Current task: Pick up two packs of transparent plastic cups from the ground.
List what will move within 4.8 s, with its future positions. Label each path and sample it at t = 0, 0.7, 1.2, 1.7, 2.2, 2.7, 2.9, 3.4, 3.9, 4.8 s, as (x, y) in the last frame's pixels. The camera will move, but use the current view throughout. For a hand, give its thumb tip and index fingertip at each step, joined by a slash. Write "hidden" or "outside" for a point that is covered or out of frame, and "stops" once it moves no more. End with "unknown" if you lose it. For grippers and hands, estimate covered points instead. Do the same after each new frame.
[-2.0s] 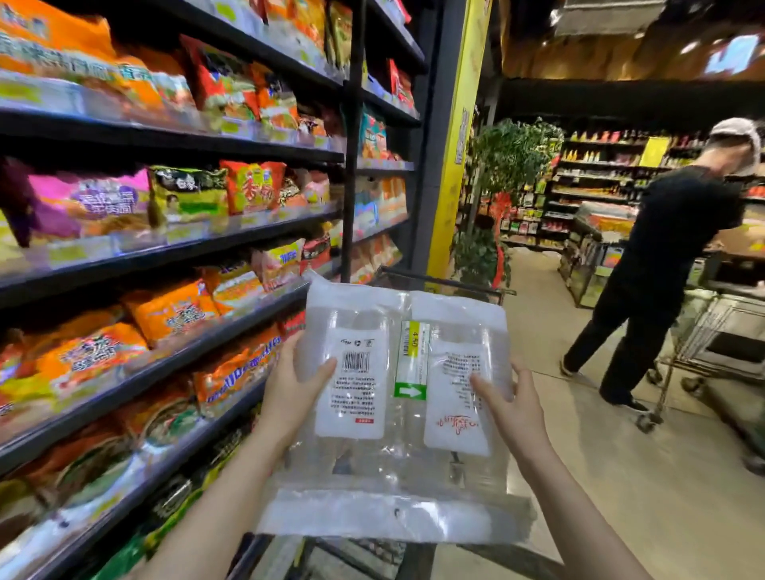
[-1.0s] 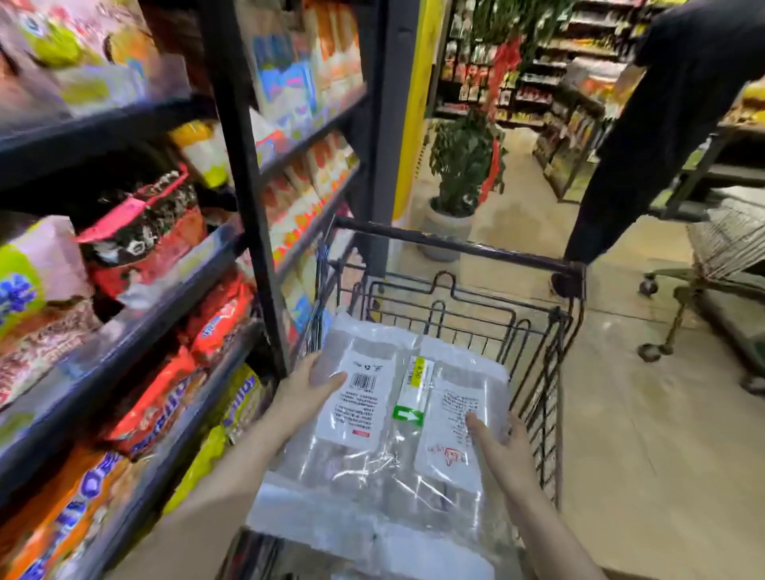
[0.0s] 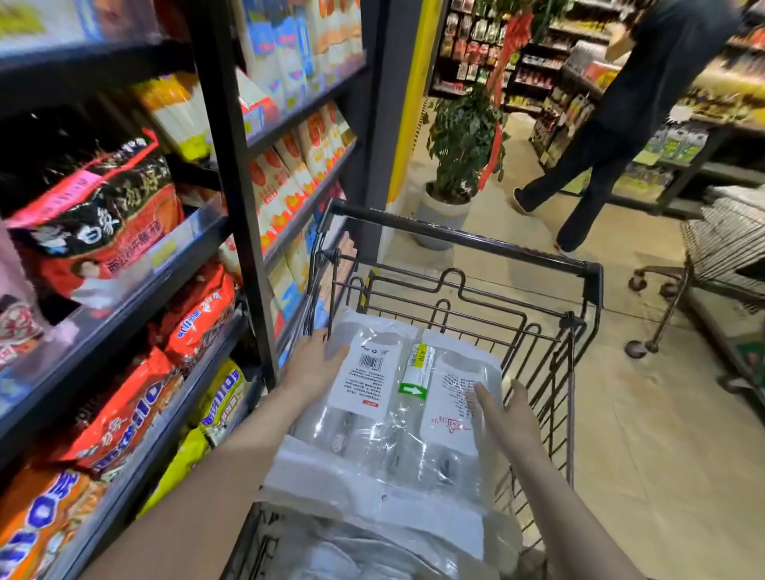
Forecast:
left hand: (348, 342)/(326, 326) outside unknown
right hand: (475, 385)/(503, 380) (409, 531)/(422, 423) unknown

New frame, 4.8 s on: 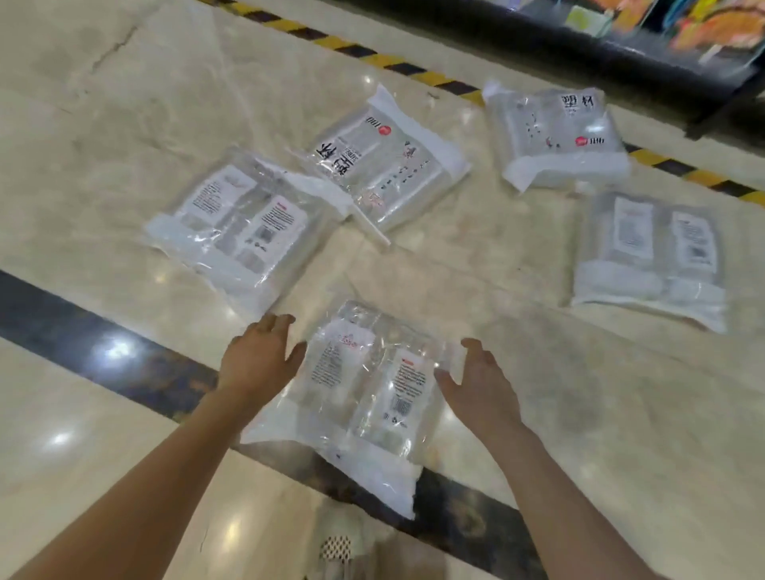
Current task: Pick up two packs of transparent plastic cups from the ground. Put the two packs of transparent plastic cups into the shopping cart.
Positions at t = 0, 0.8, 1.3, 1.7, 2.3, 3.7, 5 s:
pack of clear plastic cups with white labels: (361, 389) (398, 354) hidden hidden hidden hidden hidden
left hand: (304, 340)/(289, 315) (354, 307)/(317, 269) unknown
right hand: (439, 364)/(461, 337) (468, 341)/(513, 322) unknown

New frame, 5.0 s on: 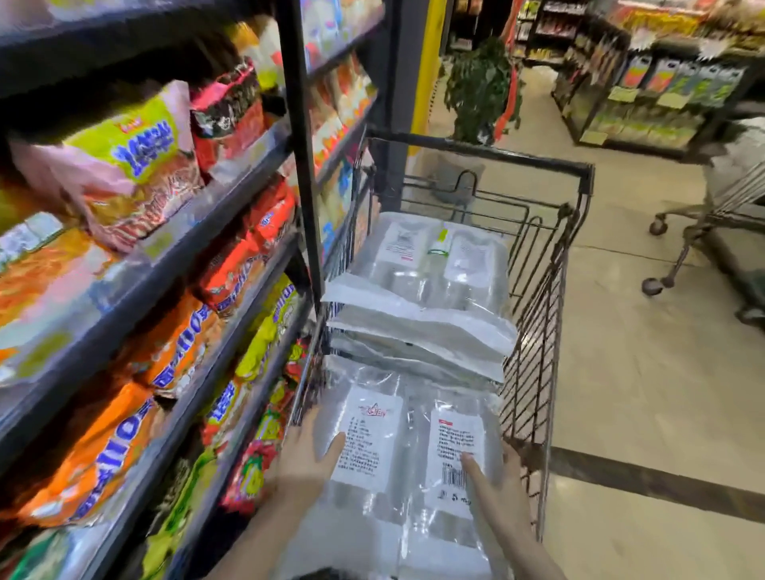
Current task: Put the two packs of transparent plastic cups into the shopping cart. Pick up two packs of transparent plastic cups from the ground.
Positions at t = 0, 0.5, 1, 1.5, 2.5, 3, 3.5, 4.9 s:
pack of clear plastic cups with white labels: (403, 472) (406, 489) (391, 496) (388, 496) (411, 533) hidden hidden hidden
left hand: (345, 431)/(318, 406) (357, 446)/(330, 422) (346, 469)/(327, 438) (347, 471)/(329, 443) (296, 530)/(275, 544) unknown
right hand: (461, 452)/(497, 436) (450, 473)/(476, 460) (422, 471)/(451, 458) (418, 473)/(454, 474) (438, 446)/(430, 412) outside unknown

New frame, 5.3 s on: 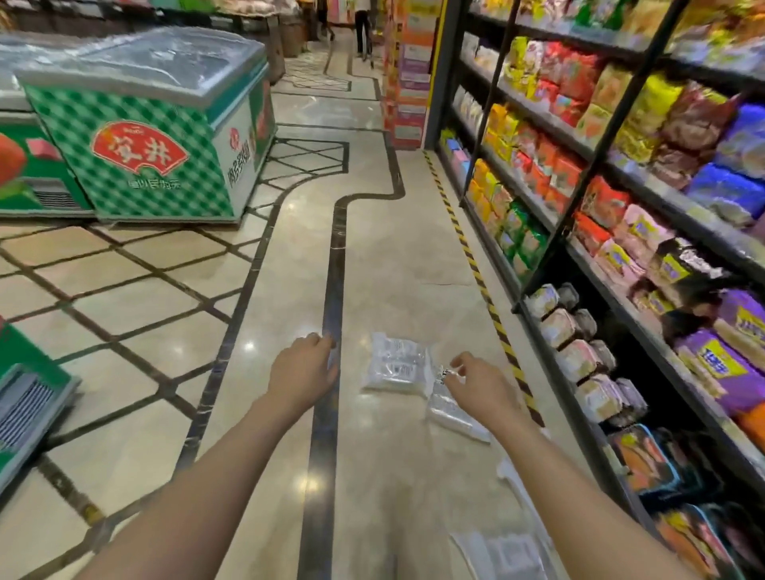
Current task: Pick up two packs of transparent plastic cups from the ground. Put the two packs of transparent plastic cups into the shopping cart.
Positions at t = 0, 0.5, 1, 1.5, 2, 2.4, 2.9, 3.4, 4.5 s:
pack of clear plastic cups with white labels: (397, 364) (397, 364) (397, 364) (399, 364) (397, 357) (409, 328) (449, 251) (491, 158) hidden
left hand: (336, 354)/(331, 341) (362, 305)/(359, 301) (381, 334)/(380, 329) (402, 338)/(403, 330) (398, 334)/(394, 328) (397, 311)/(388, 307) (430, 232)/(418, 224) (465, 131)/(459, 121) unknown
right hand: (446, 369)/(452, 358) (411, 324)/(414, 323) (404, 359)/(410, 360) (413, 381)/(411, 398) (409, 365)/(416, 382) (431, 330)/(445, 339) (483, 251)/(504, 260) (554, 165)/(593, 171) unknown

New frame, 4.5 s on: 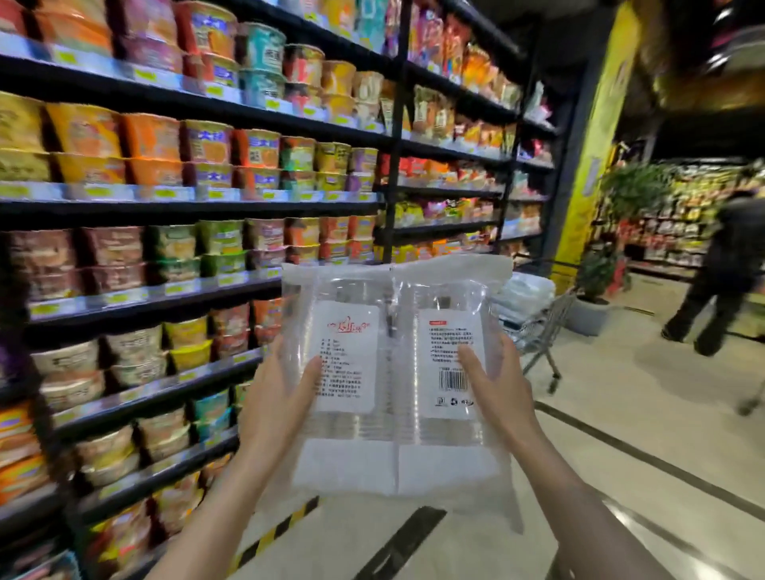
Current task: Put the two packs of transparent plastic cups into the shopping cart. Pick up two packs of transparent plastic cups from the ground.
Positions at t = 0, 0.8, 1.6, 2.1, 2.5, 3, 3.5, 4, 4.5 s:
pack of clear plastic cups with white labels: (394, 377) (481, 290) (492, 269) (493, 269) (497, 284) (500, 309) (496, 323) stops
left hand: (326, 353)/(292, 328) (452, 270)/(436, 265) (471, 259)/(462, 256) (476, 260)/(471, 259) (483, 274)/(479, 274) (486, 298)/(480, 299) (486, 311)/(477, 315) (481, 318)/(475, 318) (482, 316)/(476, 314)
right hand: (460, 342)/(490, 321) (513, 281)/(531, 284) (512, 263)/(525, 266) (511, 263)/(524, 268) (515, 281)/(526, 286) (513, 303)/(522, 314) (509, 319)/(520, 327) (508, 329)/(519, 336) (509, 326)/(520, 332)

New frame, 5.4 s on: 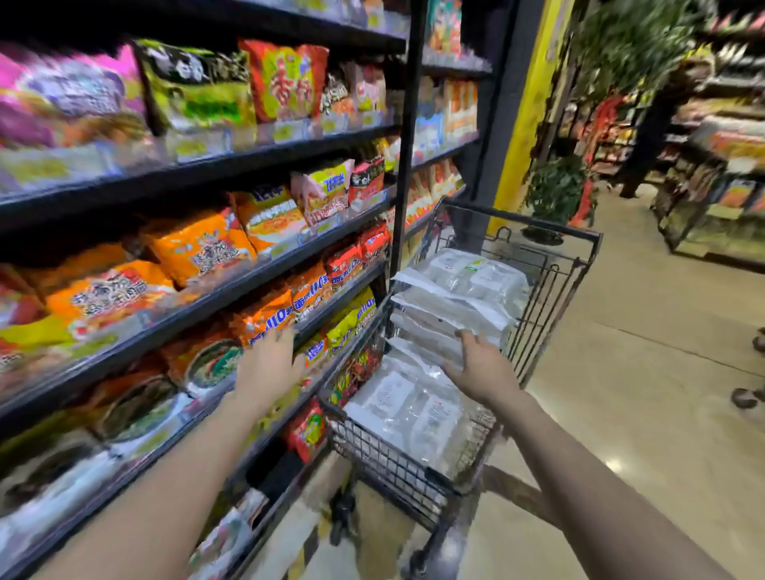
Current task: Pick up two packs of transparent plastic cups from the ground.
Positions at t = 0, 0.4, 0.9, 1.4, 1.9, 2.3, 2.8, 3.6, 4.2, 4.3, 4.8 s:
left hand: (302, 351)/(290, 334) (123, 403)/(86, 367) unknown
right hand: (440, 358)/(455, 327) (365, 343)/(376, 299) unknown

